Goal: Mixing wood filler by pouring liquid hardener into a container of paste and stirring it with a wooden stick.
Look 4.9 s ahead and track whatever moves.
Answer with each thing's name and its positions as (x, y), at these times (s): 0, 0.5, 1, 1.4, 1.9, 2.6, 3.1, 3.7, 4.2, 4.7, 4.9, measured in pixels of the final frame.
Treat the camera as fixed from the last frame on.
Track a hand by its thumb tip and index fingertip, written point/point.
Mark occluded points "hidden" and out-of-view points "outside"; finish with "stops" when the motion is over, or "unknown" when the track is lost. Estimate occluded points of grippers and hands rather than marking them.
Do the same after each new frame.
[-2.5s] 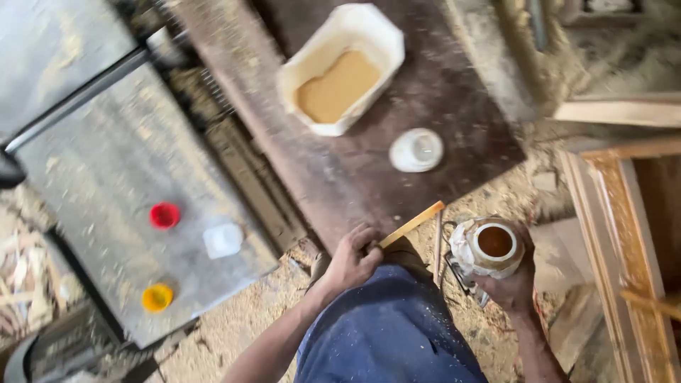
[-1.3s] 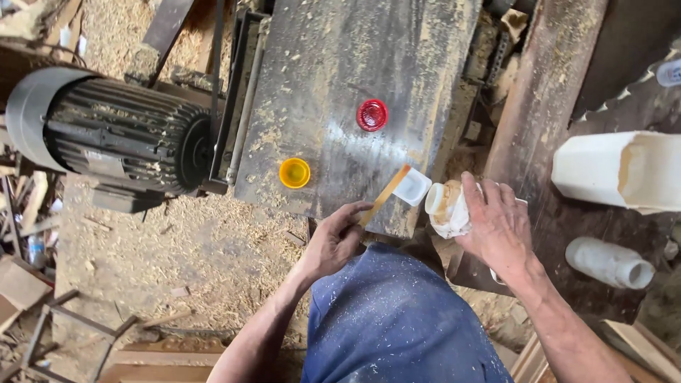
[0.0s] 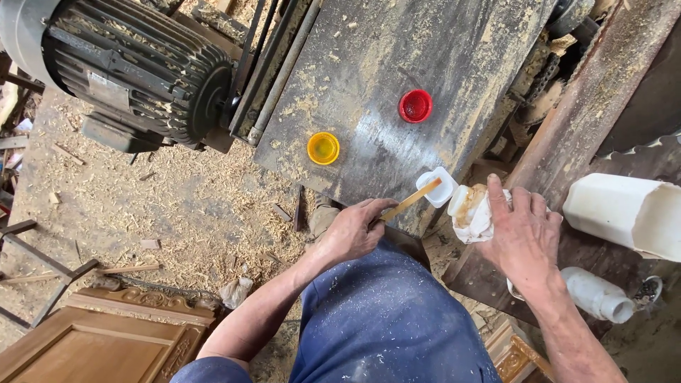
wooden stirring stick: (408, 201) (407, 201) (408, 200) (406, 198) (401, 197) (398, 195) (406, 198) (402, 193) (395, 191) stops
cloth-wrapped bottle of amber liquid: (477, 213) (476, 212) (477, 213) (477, 214) (478, 214) (476, 214) (491, 209) (485, 211) stops
left hand: (381, 224)/(396, 202) (379, 224)/(396, 202) (379, 222)/(396, 201) (378, 221)/(395, 199) (373, 220)/(389, 198) (371, 218)/(387, 195) (372, 211)/(385, 199) (364, 204)/(381, 192) (360, 205)/(375, 192) stops
right hand: (470, 247)/(496, 178) (463, 241)/(496, 177) (469, 249)/(495, 176) (471, 250)/(495, 176) (470, 245)/(493, 174) (466, 243)/(493, 174) (488, 245)/(511, 176) (491, 253)/(500, 173) (485, 248)/(495, 173) stops

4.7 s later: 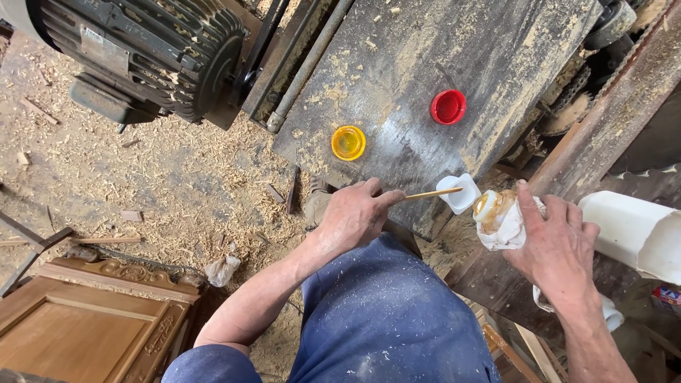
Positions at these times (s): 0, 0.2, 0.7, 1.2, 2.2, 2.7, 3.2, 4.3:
wooden stirring stick: (424, 196) (423, 194) (424, 193) (424, 192) (425, 191) (426, 191) (425, 191) (460, 208)
cloth-wrapped bottle of amber liquid: (503, 219) (504, 219) (503, 220) (501, 219) (498, 218) (499, 219) (495, 216) (484, 224)
left hand: (385, 206)/(402, 194) (387, 205)/(401, 192) (388, 203)/(402, 191) (388, 202)/(402, 189) (387, 201)/(402, 188) (386, 202)/(404, 189) (392, 202)/(403, 187) (429, 227)/(447, 212)
right hand: (503, 256)/(524, 184) (503, 257)/(524, 184) (501, 258)/(523, 184) (500, 258)/(521, 183) (499, 258)/(521, 184) (499, 258)/(521, 183) (493, 256)/(521, 183) (474, 255)/(521, 204)

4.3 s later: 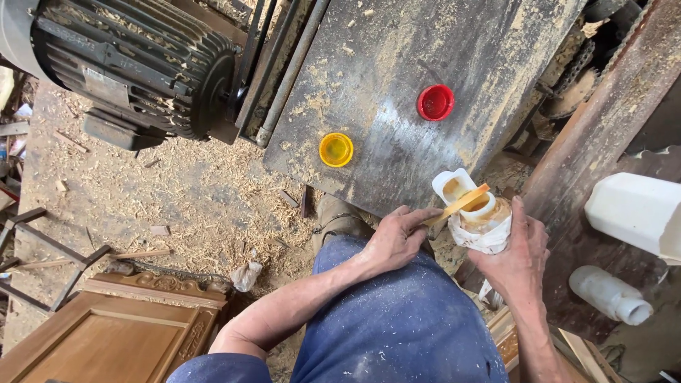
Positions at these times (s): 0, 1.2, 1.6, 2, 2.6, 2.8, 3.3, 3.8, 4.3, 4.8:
wooden stirring stick: (454, 206) (450, 198) (455, 191) (472, 191) (472, 183) (472, 183) (471, 192) stops
cloth-wrapped bottle of amber liquid: (480, 221) (541, 270) (574, 283) (552, 278) (547, 279) (548, 278) (555, 278) (580, 300) (610, 313) (604, 306)
red bottle cap: (435, 102) (435, 102) (435, 102) (435, 102) (435, 102) (435, 102) (480, 113) (606, 307) (631, 311) (605, 302)
left hand: (423, 229)/(440, 212) (420, 210)/(431, 197) (417, 186)/(437, 178) (429, 179)/(446, 177) (440, 170)/(448, 167) (434, 165)/(454, 162) (479, 136)/(496, 94) (587, 306)/(646, 305) (654, 352)/(615, 299) (642, 312)/(587, 304)
right hand: (472, 254)/(517, 198) (515, 286)/(605, 274) (548, 281)/(624, 305) (526, 274)/(589, 295) (522, 271)/(585, 292) (522, 270)/(588, 293) (532, 282)/(589, 293) (538, 300)/(624, 301) (582, 306)/(660, 317) (579, 302)/(651, 306)

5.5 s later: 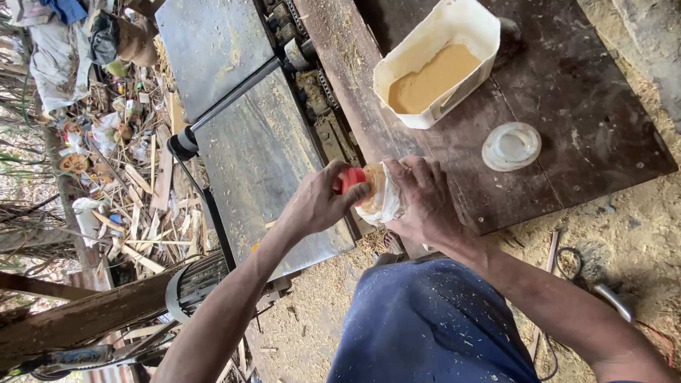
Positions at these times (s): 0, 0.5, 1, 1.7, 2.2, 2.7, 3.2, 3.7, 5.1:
wooden stirring stick: (271, 223) (271, 223) (271, 223) (271, 223) (271, 223) (271, 223) (271, 223) (271, 223) (293, 218)
cloth-wrapped bottle of amber liquid: (379, 193) (381, 218) (369, 212) (372, 228) (365, 230) (359, 224) (268, 168) (237, 161) (233, 163)
red bottle cap: (353, 183) (354, 208) (341, 207) (346, 215) (335, 214) (327, 212) (243, 165) (217, 154) (217, 159)
white plastic bottle: (511, 147) (511, 147) (511, 147) (511, 147) (511, 147) (511, 147) (511, 147) (511, 147) (372, 220)
left hand: (374, 185)/(355, 175) (367, 231)/(360, 183) (355, 200)/(349, 189) (353, 222)/(355, 188) (347, 218)/(348, 194) (337, 221)/(344, 185) (252, 172)/(237, 126) (223, 147)/(211, 156) (284, 236)/(277, 220)
right hand: (395, 215)/(386, 158) (382, 258)/(356, 197) (387, 238)/(371, 177) (380, 265)/(355, 201) (361, 273)/(351, 187) (363, 262)/(352, 175) (223, 206)/(212, 139) (351, 210)/(343, 198) (360, 245)/(371, 202)

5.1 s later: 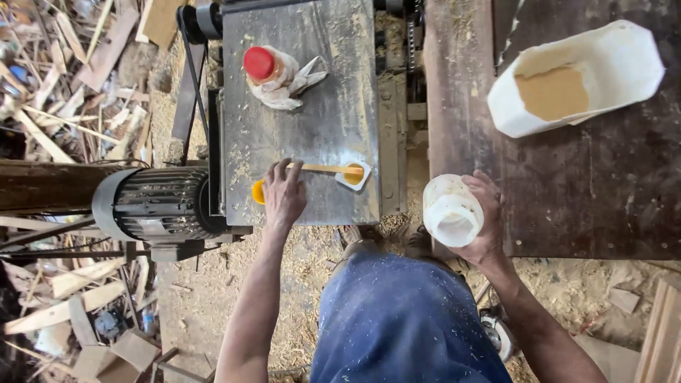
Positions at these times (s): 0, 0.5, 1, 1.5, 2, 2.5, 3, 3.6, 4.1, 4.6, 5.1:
wooden stirring stick: (322, 168) (329, 166) (335, 176) (335, 177) (335, 179) (338, 176) (332, 184) (326, 184) (324, 193) (327, 176) (331, 181)
white plastic bottle: (452, 210) (401, 200) (396, 192) (458, 187) (513, 190) stops
left hand: (301, 184)/(301, 163) (308, 172)/(311, 162) (308, 185)/(310, 178) (312, 197)/(313, 187) (312, 198)/(315, 186) (317, 200)/(324, 187) (307, 215)/(320, 198) (294, 217)/(304, 201) (306, 215)/(316, 210) (308, 204)/(313, 185) (309, 206)/(321, 189)
right hand: (426, 229)/(467, 191) (384, 215)/(416, 181) (391, 211)/(409, 175) (431, 197)/(465, 172) (461, 219)/(470, 217) (341, 190)/(366, 156) (349, 187)/(363, 163) (351, 188)/(368, 161) (468, 236)/(485, 238) (472, 218)/(510, 217) (348, 184)/(359, 161)

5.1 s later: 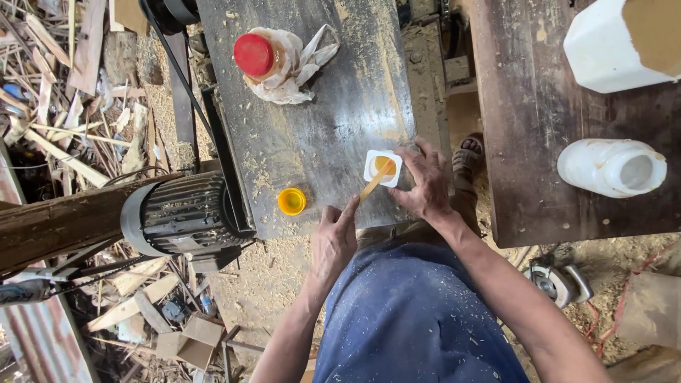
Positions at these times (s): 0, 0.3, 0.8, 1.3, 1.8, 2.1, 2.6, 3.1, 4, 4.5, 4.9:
wooden stirring stick: (369, 187) (364, 196) (363, 201) (347, 189) (345, 212) (361, 228) hidden hidden hidden (389, 214) (383, 212)
white plastic bottle: (611, 168) (611, 168) (611, 168) (596, 163) (471, 180) (443, 185) (426, 186) (443, 185) (435, 188) (438, 189) (447, 178)
left hand: (347, 218)/(358, 198) (337, 231)/(351, 210) (342, 236)/(353, 217) (333, 227)/(340, 211) (332, 243)/(335, 230) (331, 264)/(342, 251) (386, 229)/(386, 249) (382, 225)/(372, 250) (377, 217)/(387, 228) (349, 214)/(380, 212) (357, 234)/(364, 217)
right hand: (387, 182)/(398, 155) (387, 181)/(398, 153) (476, 221)/(504, 215) (553, 174)/(627, 160) (461, 200)/(482, 158) (440, 211)/(447, 159) (424, 193)/(440, 178) (433, 190)/(461, 178) (427, 202)/(446, 181) (429, 198)/(449, 174) (431, 199)/(466, 159)

